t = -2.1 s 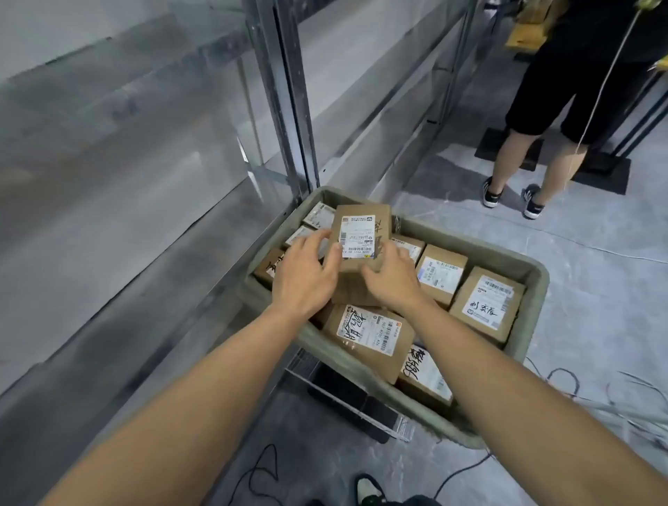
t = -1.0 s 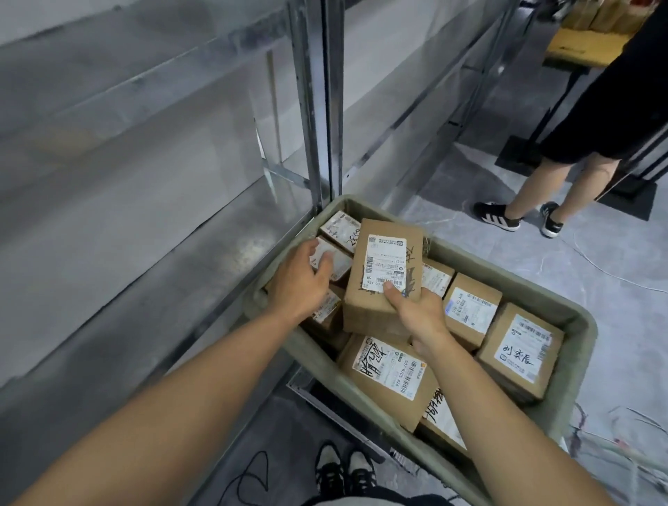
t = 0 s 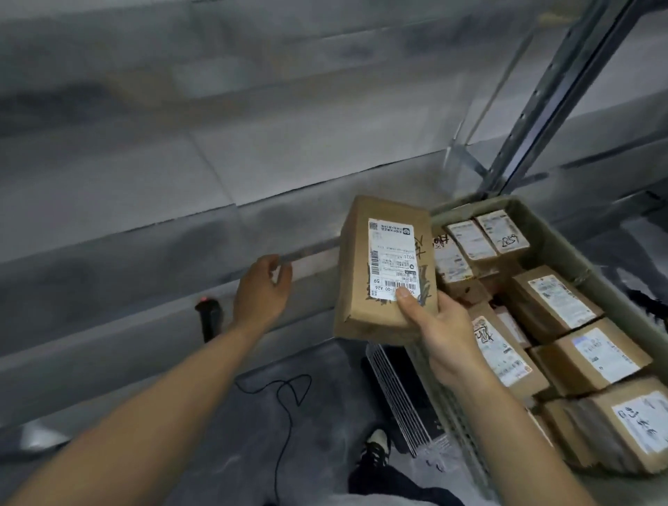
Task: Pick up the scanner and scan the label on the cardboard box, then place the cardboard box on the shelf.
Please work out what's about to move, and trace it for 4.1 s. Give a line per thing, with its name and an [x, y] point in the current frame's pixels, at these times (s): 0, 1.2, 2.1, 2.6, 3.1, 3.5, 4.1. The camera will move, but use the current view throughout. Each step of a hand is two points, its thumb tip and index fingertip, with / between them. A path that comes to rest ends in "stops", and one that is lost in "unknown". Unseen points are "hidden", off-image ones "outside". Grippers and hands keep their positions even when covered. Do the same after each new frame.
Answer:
large cardboard box with white label and scribbles beside it: [388, 266] [245, 350] [259, 334] [257, 343] [239, 357] [193, 338] [166, 287]
black corded barcode scanner: [210, 315] [210, 315] [203, 308] [183, 320] [141, 347] [76, 346] [19, 347]
left hand: [286, 264]/[277, 258] [197, 319]/[184, 322] [210, 300]/[196, 311] [192, 316]/[168, 316] [152, 355]/[128, 332] [92, 365]/[60, 323] [28, 384]/[13, 307]
right hand: [398, 295]/[401, 284] [250, 367]/[257, 359] [266, 354]/[270, 341] [263, 363]/[268, 351] [245, 387]/[261, 363] [196, 378]/[231, 338] [182, 331]/[212, 287]

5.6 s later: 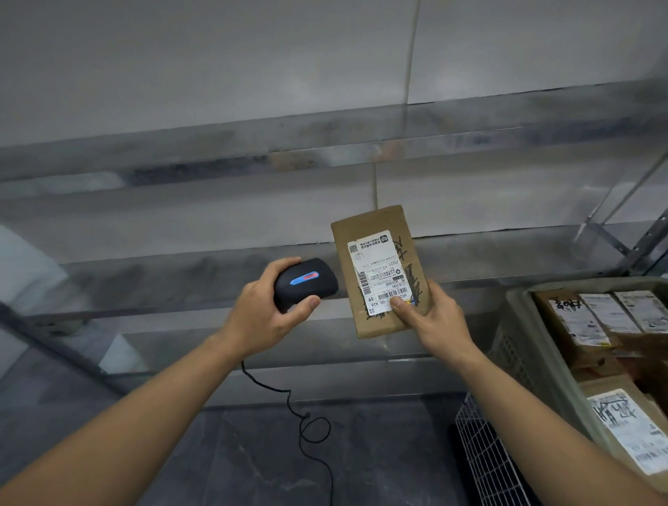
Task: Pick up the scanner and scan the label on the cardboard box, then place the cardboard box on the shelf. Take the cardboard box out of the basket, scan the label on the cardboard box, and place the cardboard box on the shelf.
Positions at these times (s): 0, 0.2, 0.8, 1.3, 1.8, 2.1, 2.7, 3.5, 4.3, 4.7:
large cardboard box with white label and scribbles beside it: [380, 271] [342, 277] [186, 292] outside outside outside outside outside outside outside
black corded barcode scanner: [305, 283] [255, 289] [28, 336] outside outside outside outside outside outside outside
left hand: [315, 301]/[301, 261] [269, 302]/[251, 269] [46, 341]/[20, 315] outside outside outside outside outside outside outside
right hand: [392, 300]/[403, 281] [354, 306]/[364, 286] [189, 326]/[207, 297] outside outside outside outside outside outside [2, 244]/[35, 223]

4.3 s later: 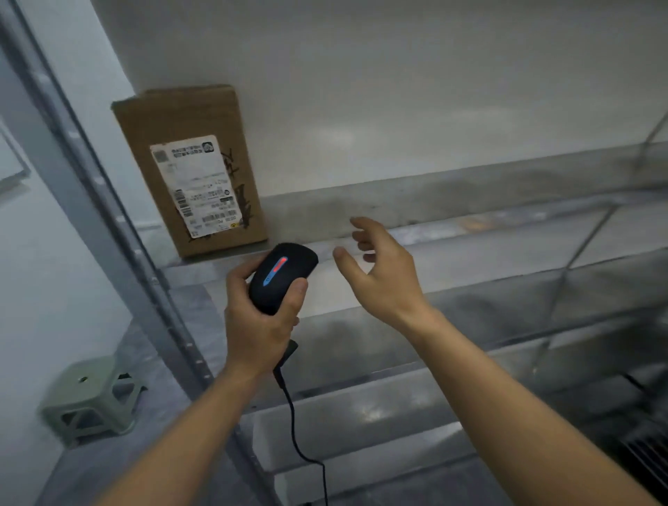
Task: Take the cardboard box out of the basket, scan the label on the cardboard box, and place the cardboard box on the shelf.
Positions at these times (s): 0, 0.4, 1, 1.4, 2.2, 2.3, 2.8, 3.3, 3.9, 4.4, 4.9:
black corded barcode scanner: [281, 276] [475, 293] outside outside outside outside outside outside outside outside outside
left hand: [303, 281]/[267, 259] [498, 307]/[462, 269] outside outside outside outside outside outside outside outside outside
right hand: [338, 248]/[353, 218] [548, 293]/[563, 266] outside outside outside outside outside outside outside outside outside

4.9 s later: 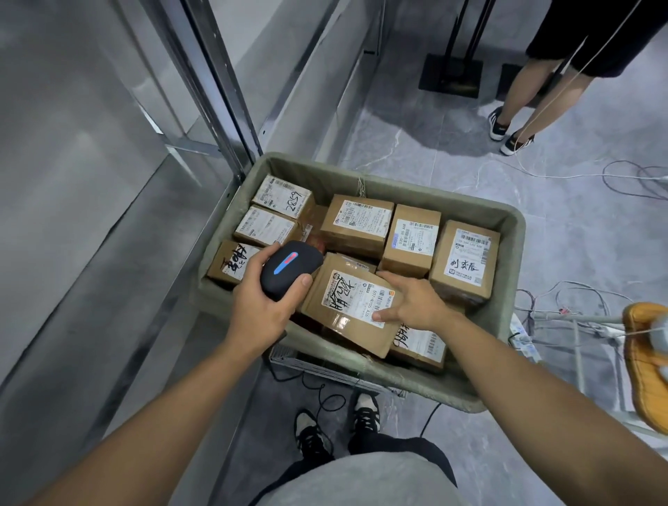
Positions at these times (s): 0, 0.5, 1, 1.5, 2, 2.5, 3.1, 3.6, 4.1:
black corded barcode scanner: [289, 268] [209, 275] [101, 353] [83, 461] outside outside hidden hidden hidden
cardboard box with bold black writing on its label: [355, 303] [325, 257] [239, 288] [208, 340] [151, 388] outside outside hidden hidden
left hand: [307, 277]/[282, 246] [231, 292]/[204, 244] [124, 394]/[96, 301] [109, 501]/[77, 404] outside outside unknown
right hand: [374, 318]/[377, 273] [351, 278]/[352, 216] [276, 297]/[249, 222] [251, 332]/[195, 259] [203, 372]/[127, 306] [94, 488]/[9, 406] outside unknown

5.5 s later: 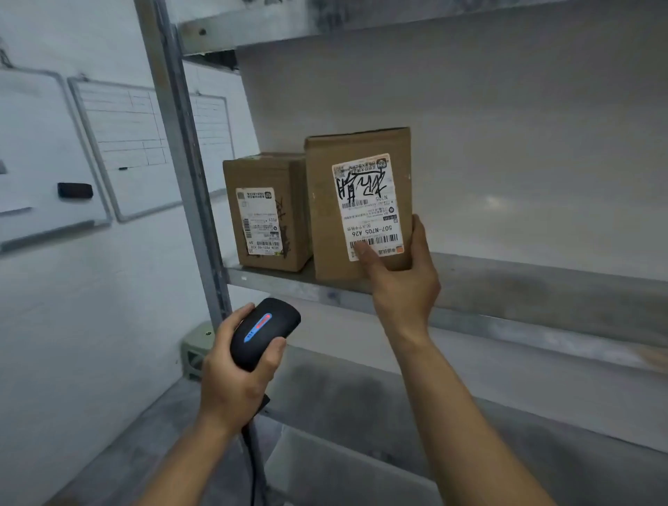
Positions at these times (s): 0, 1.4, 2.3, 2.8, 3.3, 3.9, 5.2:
black corded barcode scanner: [263, 332] [281, 327] outside outside hidden hidden hidden
cardboard box with bold black writing on its label: [361, 204] [330, 224] hidden hidden hidden hidden hidden
left hand: [279, 344]/[255, 309] [290, 339]/[279, 304] outside outside unknown
right hand: [359, 241]/[411, 214] [368, 275]/[372, 266] outside unknown

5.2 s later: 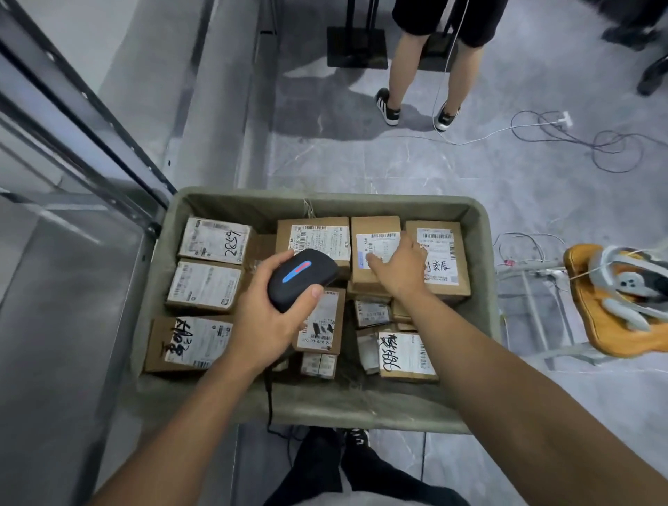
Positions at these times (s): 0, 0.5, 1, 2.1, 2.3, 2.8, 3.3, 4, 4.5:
black corded barcode scanner: [301, 278] [297, 274] [301, 281] [226, 383] outside outside hidden hidden hidden
small cardboard box with blue-marked white label: [375, 250] [374, 253] [371, 259] [307, 303] [261, 367] outside outside hidden hidden
left hand: [317, 288]/[295, 252] [312, 284]/[293, 251] [316, 293]/[295, 258] [258, 394]/[210, 351] outside/[133, 485] outside unknown
right hand: [370, 255]/[401, 236] [358, 263]/[405, 236] [363, 277]/[399, 242] [325, 324]/[318, 269] [287, 386]/[263, 332] outside outside unknown

